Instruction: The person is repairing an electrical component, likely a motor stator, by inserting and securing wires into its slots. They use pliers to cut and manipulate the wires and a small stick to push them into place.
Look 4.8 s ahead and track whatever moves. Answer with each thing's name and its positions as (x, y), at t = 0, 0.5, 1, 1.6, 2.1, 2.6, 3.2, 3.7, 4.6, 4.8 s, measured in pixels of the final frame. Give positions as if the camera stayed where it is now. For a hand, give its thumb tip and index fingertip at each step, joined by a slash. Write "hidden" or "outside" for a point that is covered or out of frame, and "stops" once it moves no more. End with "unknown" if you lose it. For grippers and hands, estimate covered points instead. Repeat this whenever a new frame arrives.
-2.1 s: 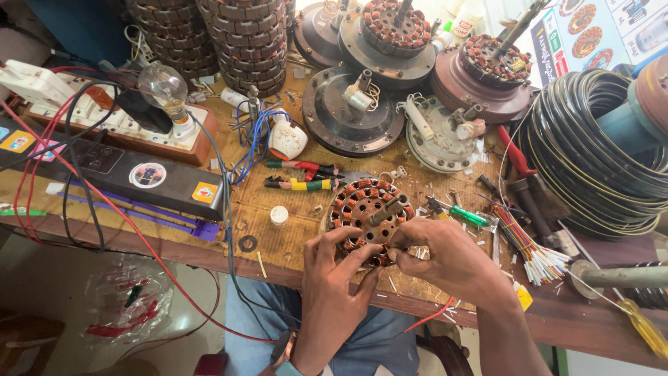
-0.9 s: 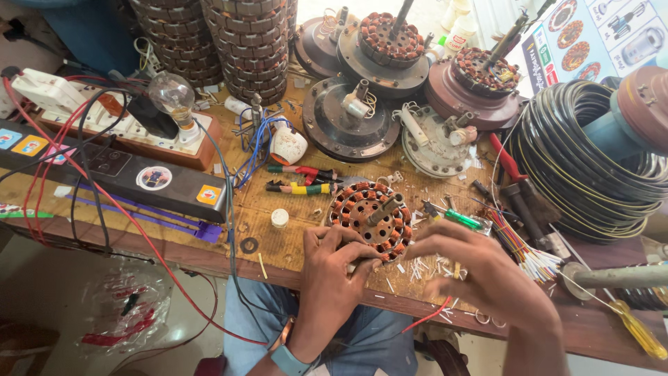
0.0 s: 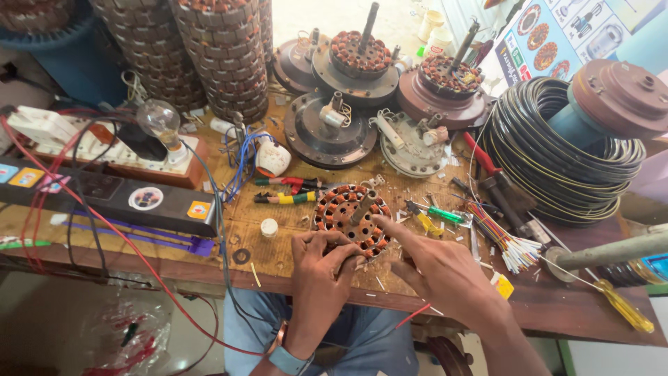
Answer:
copper-wound stator with shaft: (352, 220) (348, 217) (341, 213) (338, 208) stops
left hand: (358, 260)/(357, 248) (349, 256)/(349, 245) (338, 252)/(342, 239) (332, 240)/(336, 231) (332, 243)/(334, 234) (326, 245)/(327, 234) stops
right hand: (395, 271)/(390, 233) (396, 275)/(392, 244) (389, 289)/(386, 272) (379, 269)/(359, 249) (379, 283)/(366, 269) (357, 257)/(360, 238) (352, 255)/(361, 247) (386, 270)/(391, 263) (344, 259)/(350, 245) (341, 253)/(351, 243)

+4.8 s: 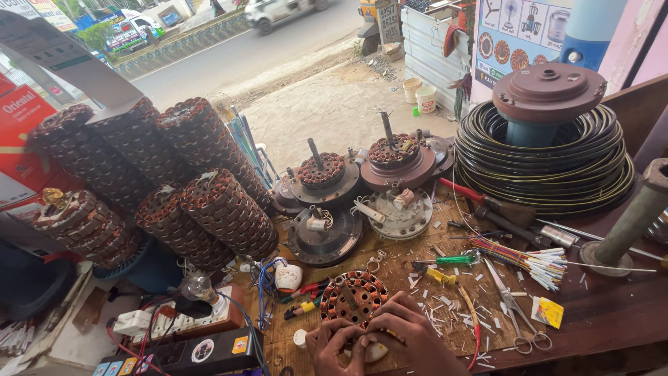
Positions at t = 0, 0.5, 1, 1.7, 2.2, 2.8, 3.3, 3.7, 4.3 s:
left hand: (365, 338)/(361, 330) (367, 339)/(366, 331) (334, 343)/(320, 326) (333, 293)/(333, 283) (339, 317)/(350, 303) (338, 307)/(343, 296) (319, 320)/(322, 283) (323, 310)/(310, 268) (314, 328)/(300, 295)
right hand: (370, 339)/(373, 326) (406, 323)/(412, 318) (566, 360)/(544, 338) outside outside (652, 328)/(614, 323) (452, 323)/(454, 319) (359, 322)/(354, 306) (362, 328)/(358, 322)

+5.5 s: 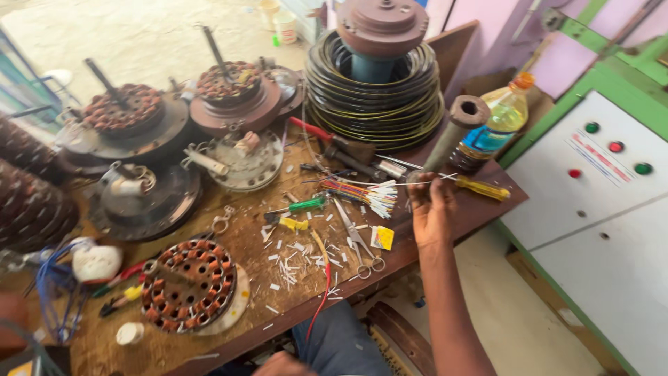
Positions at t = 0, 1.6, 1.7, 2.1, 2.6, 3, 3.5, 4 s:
long white insulation sleeve: (417, 183) (429, 274) (420, 263) (356, 293) (359, 290) (347, 288) (350, 291) (455, 299)
right hand: (440, 179)/(432, 175) (404, 260)/(396, 249) (402, 262)/(395, 251) (368, 276)/(364, 266) (361, 286)/(354, 275) (351, 281)/(348, 268) (352, 295)/(346, 284) (384, 314)/(384, 301)

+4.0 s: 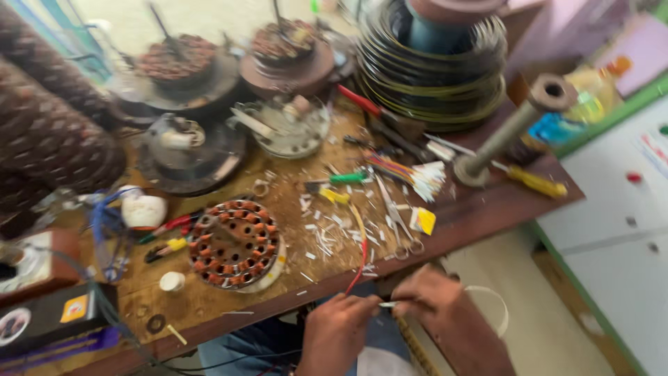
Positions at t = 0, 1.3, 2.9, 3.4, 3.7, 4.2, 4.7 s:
steel scissors: (395, 214) (480, 278) (390, 304) (397, 284) (395, 288) (423, 240) (434, 242)
long white insulation sleeve: (491, 295) (323, 158) (428, 234) hidden hidden hidden (375, 265)
left hand: (367, 312)/(372, 300) (346, 260)/(352, 254) (362, 280)/(356, 255) (344, 316)/(358, 312) (344, 310)/(350, 307) (377, 292)/(380, 289) (363, 264)/(367, 255)
right hand: (413, 299)/(415, 286) (434, 310)/(430, 274) (414, 335)/(400, 315) (439, 336)/(413, 314) (450, 319)/(424, 291) (389, 277)/(384, 251) (392, 271)/(396, 257)

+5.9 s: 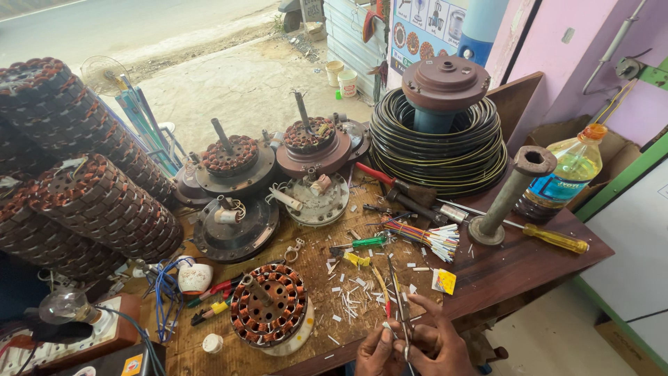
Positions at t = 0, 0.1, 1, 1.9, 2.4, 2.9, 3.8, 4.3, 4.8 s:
steel scissors: (402, 316) (403, 315) (417, 309) (424, 314) (433, 317) (405, 325) (554, 289) (417, 350) (414, 340)
long white insulation sleeve: (387, 326) (390, 328) hidden (393, 330) (395, 332) (396, 305) (398, 255) (459, 284) (458, 272)
left hand: (387, 331)/(397, 324) (393, 330)/(402, 324) (394, 325)/(398, 319) (386, 318)/(388, 306) (384, 325)/(371, 299) (408, 329)/(405, 323) (354, 294)/(357, 292) (395, 323)/(397, 327) (391, 315)/(395, 318)
right hand: (402, 345)/(414, 292) (403, 347)/(413, 295) (406, 338)/(424, 290) (402, 340)/(414, 307) (405, 340)/(416, 322) (420, 329)/(420, 310) (514, 313)/(516, 291) outside outside

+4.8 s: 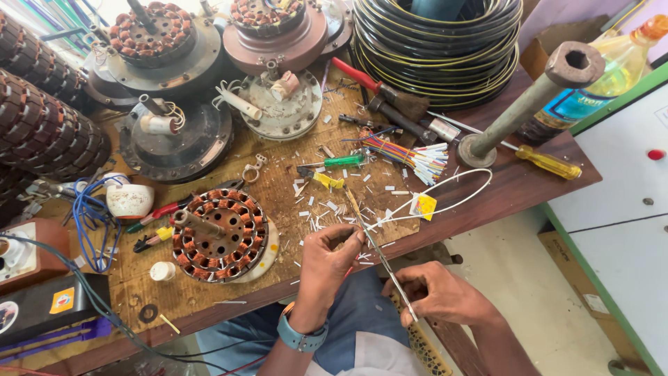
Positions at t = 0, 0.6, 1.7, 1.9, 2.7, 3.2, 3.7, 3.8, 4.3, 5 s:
copper-wound stator with shaft: (219, 235) (219, 235) (254, 214) (269, 217) (266, 227) (264, 227) stops
round white stator stand: (264, 260) (264, 260) (254, 266) (264, 271) (265, 277) (265, 277) (265, 277) (265, 277) hidden hidden
steel scissors: (386, 266) (420, 206) (399, 196) stops
long white insulation sleeve: (444, 195) (446, 158) stops
short white sleeve pieces: hidden (295, 321) hidden hidden (332, 319) (302, 320) (296, 296) (293, 275) (281, 254) (281, 256)
left hand: (361, 235)/(366, 237) (287, 316)/(294, 317) (295, 246)/(302, 243) (307, 239)/(314, 238) (324, 313)/(337, 312) (296, 314)/(305, 309) (287, 295)/(291, 288) (283, 272)/(288, 265) (266, 252)/(274, 248) (269, 252)/(275, 248)
right hand: (401, 327)/(391, 300) (443, 227)/(455, 204) (352, 198)/(349, 193) (357, 198)/(353, 195) (319, 200)/(312, 187) (303, 214)/(299, 207) (325, 198)/(318, 200) (325, 206)/(319, 209) (301, 261)/(303, 252) (298, 260)/(298, 253)

